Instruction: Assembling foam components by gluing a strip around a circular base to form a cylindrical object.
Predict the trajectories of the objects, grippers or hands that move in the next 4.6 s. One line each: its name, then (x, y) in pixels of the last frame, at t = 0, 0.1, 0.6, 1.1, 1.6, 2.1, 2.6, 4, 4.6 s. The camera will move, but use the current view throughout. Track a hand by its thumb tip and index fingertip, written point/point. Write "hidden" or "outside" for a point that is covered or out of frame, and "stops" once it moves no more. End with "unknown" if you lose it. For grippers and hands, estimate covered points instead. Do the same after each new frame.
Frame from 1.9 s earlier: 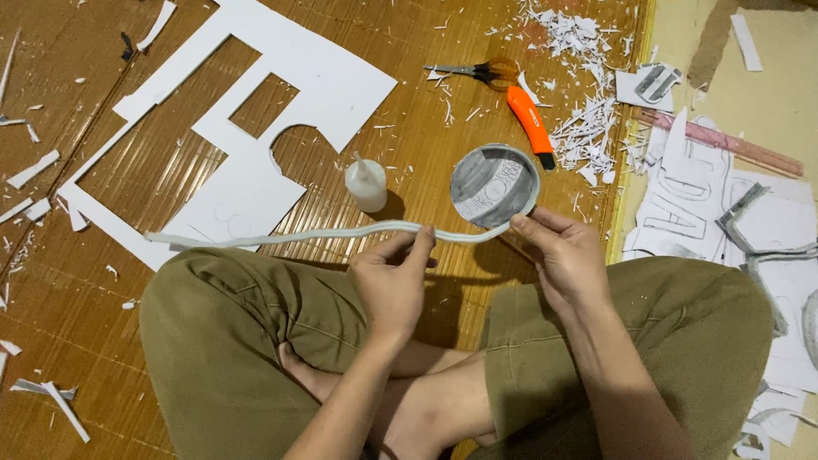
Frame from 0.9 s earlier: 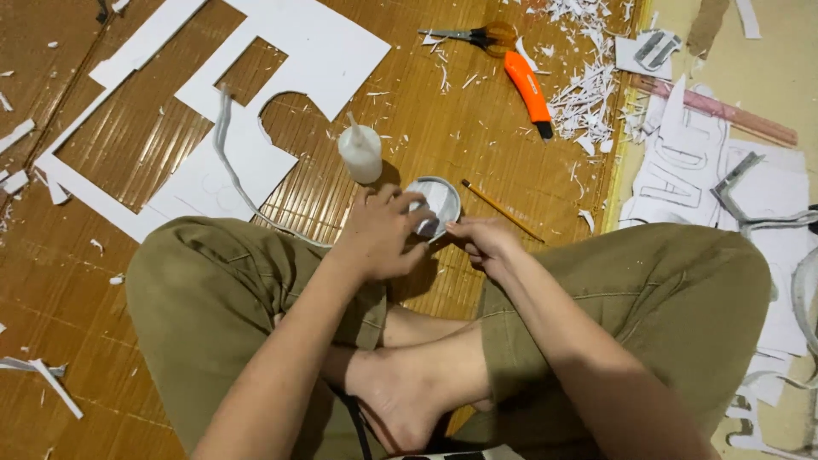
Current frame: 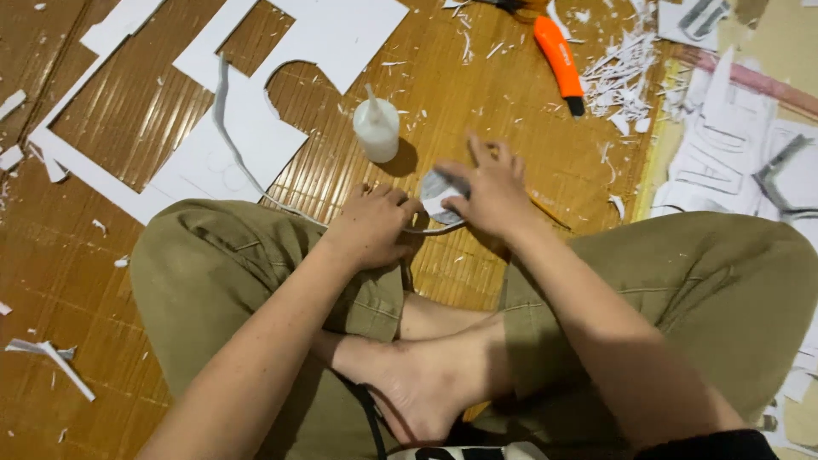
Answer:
round foam base with attached gray strip: (444, 195) (444, 198) (447, 201) (446, 208) (446, 203) (443, 201) (438, 202) (446, 217) (452, 212)
left hand: (405, 252)/(412, 210) (398, 245)/(402, 211) (396, 221)/(400, 219) (406, 206)/(414, 205) (401, 208)/(412, 212) (399, 205)/(410, 208) (400, 203)/(411, 208) (415, 219)/(418, 233) (414, 223)/(419, 233)
right hand: (443, 202)/(436, 169) (440, 208)/(445, 146) (448, 212)/(464, 176) (451, 218)/(453, 181) (453, 221)/(452, 173) (460, 233)/(449, 170) (456, 236)/(448, 179) (472, 227)/(438, 193) (486, 220)/(495, 169)

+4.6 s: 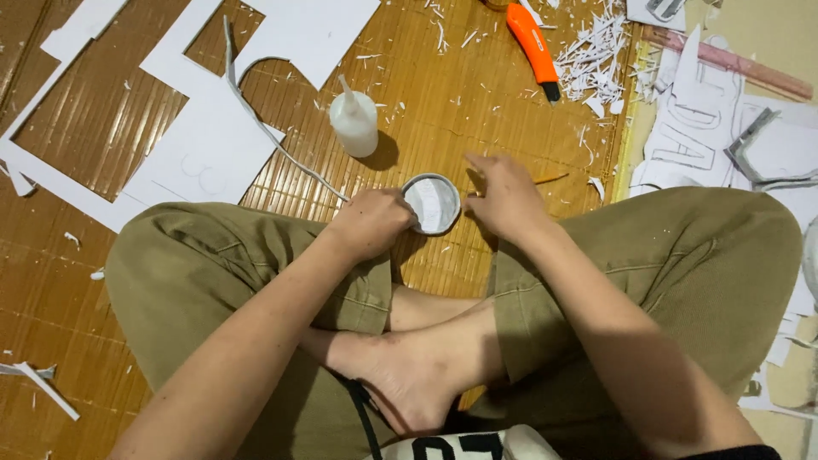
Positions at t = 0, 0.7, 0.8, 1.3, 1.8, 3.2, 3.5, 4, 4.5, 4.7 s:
round foam base with attached gray strip: (431, 204) (430, 196) (430, 195) (431, 195) (421, 196) (413, 209) (413, 208) (415, 204) stops
left hand: (394, 217)/(399, 228) (405, 213)/(408, 220) (406, 213)/(410, 219) (414, 211)/(415, 216) (365, 211)/(378, 192) (368, 213)/(366, 223) (361, 215)/(364, 223) (403, 232)/(407, 231) (406, 226)/(401, 229) (403, 226)/(400, 229)
right hand: (465, 211)/(472, 160) (443, 230)/(454, 167) (442, 227)/(448, 169) (442, 225)/(446, 173) (437, 221)/(440, 172) (440, 220)/(417, 183) (438, 221)/(420, 186) (438, 219)/(418, 183) (436, 220)/(418, 179) (439, 220)/(408, 174)

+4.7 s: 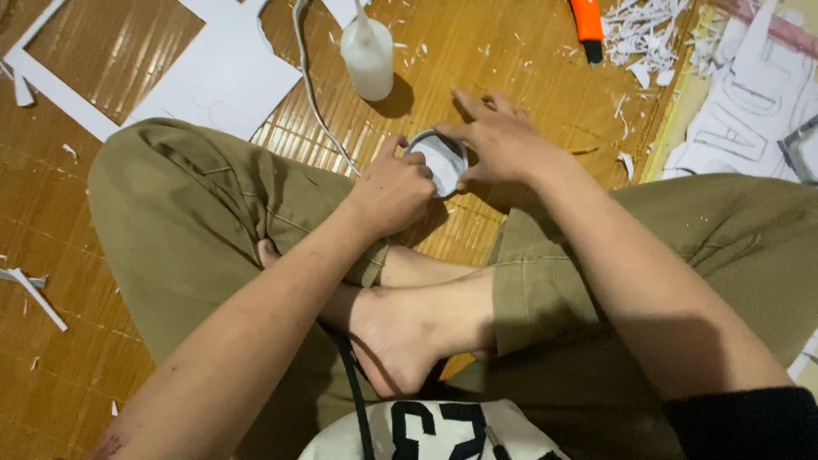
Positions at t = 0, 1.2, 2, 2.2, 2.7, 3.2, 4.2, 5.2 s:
round foam base with attached gray strip: (437, 162) (444, 168) (470, 136) (471, 112) (485, 77) (480, 79) (457, 87) (460, 88)
left hand: (425, 190)/(422, 192) (425, 190)/(429, 192) (436, 164)/(443, 168) (435, 154)/(442, 155) (450, 143)/(453, 139) (424, 101)/(435, 127) (421, 114)/(422, 89) (427, 118)/(427, 98)
right hand: (464, 186)/(437, 133) (469, 145)/(478, 148) (486, 127)/(476, 130) (496, 136)/(485, 120) (511, 97)/(508, 88) (509, 100)/(509, 80) (473, 120)/(479, 104) (487, 119)/(484, 112)

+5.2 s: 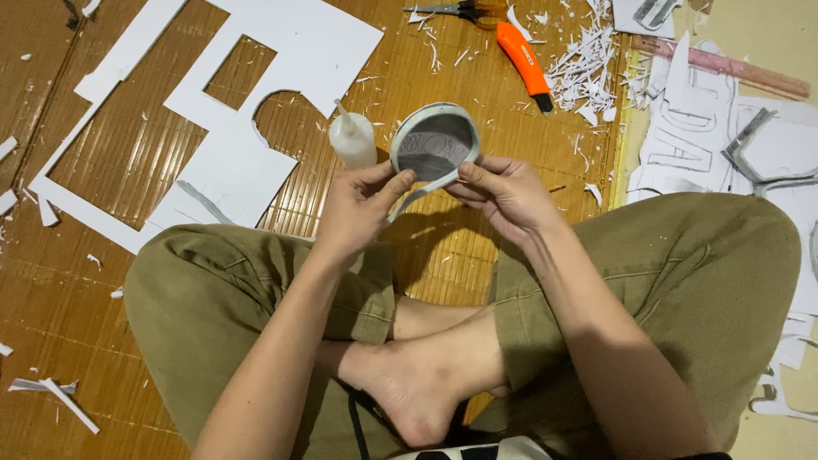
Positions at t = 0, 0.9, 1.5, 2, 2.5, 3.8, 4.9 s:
round foam base with attached gray strip: (436, 144) (437, 141) (440, 141) (449, 138) (453, 134) (419, 175) (413, 149)
left hand: (410, 175)/(408, 157) (415, 176)/(413, 163) (429, 172)/(435, 167) (445, 204)/(436, 169) (425, 193)/(441, 177) (393, 191)/(357, 136) (412, 186)/(401, 162)
right hand: (465, 167)/(462, 160) (464, 176)/(468, 158) (468, 165)/(471, 150) (478, 156)/(482, 145) (478, 153)/(482, 150) (450, 184)/(455, 169) (443, 162)/(440, 151)

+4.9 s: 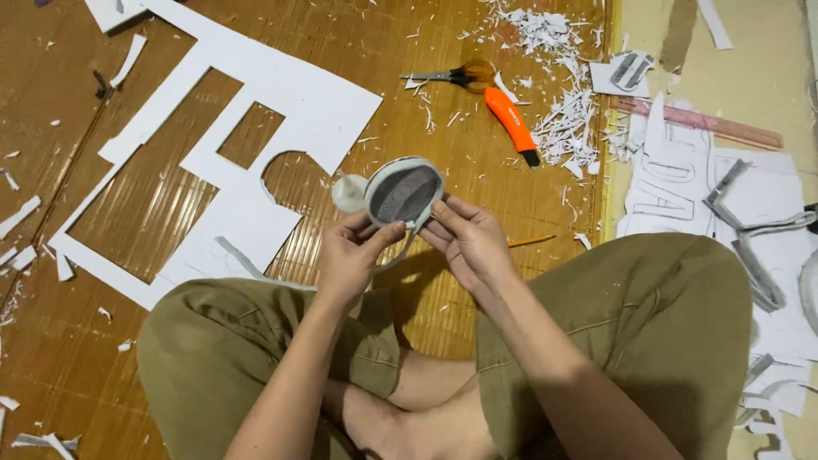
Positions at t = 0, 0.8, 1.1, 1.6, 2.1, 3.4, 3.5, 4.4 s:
round foam base with attached gray strip: (405, 194) (432, 195) (411, 184) (441, 161) (440, 153) (415, 183) (412, 186) (434, 200)
left hand: (404, 229)/(394, 207) (425, 228)/(416, 210) (413, 218)/(399, 199) (454, 245)/(419, 196) (428, 230)/(415, 204) (407, 227)/(404, 215) (409, 231)/(406, 220) (428, 236)/(419, 217)
right hand: (434, 206)/(431, 195) (447, 196)/(445, 186) (442, 193)/(440, 185) (470, 175)/(473, 166) (470, 171)/(476, 161) (439, 205)/(445, 197) (437, 206)/(444, 199) (458, 209)/(459, 220)

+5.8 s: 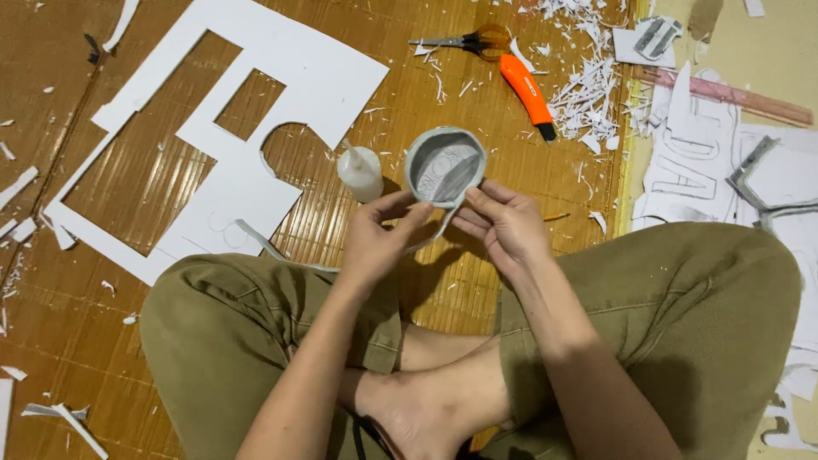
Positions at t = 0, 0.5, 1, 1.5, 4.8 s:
round foam base with attached gray strip: (445, 167) (445, 170) (438, 173) (399, 191) (459, 157)
left hand: (428, 210)/(421, 193) (380, 198)/(330, 149) (378, 198)/(340, 159) (430, 208)/(427, 207) unknown
right hand: (469, 191)/(467, 181) (469, 192)/(465, 186) (465, 196)/(467, 186) (437, 216)/(440, 192) (478, 180)/(487, 173)

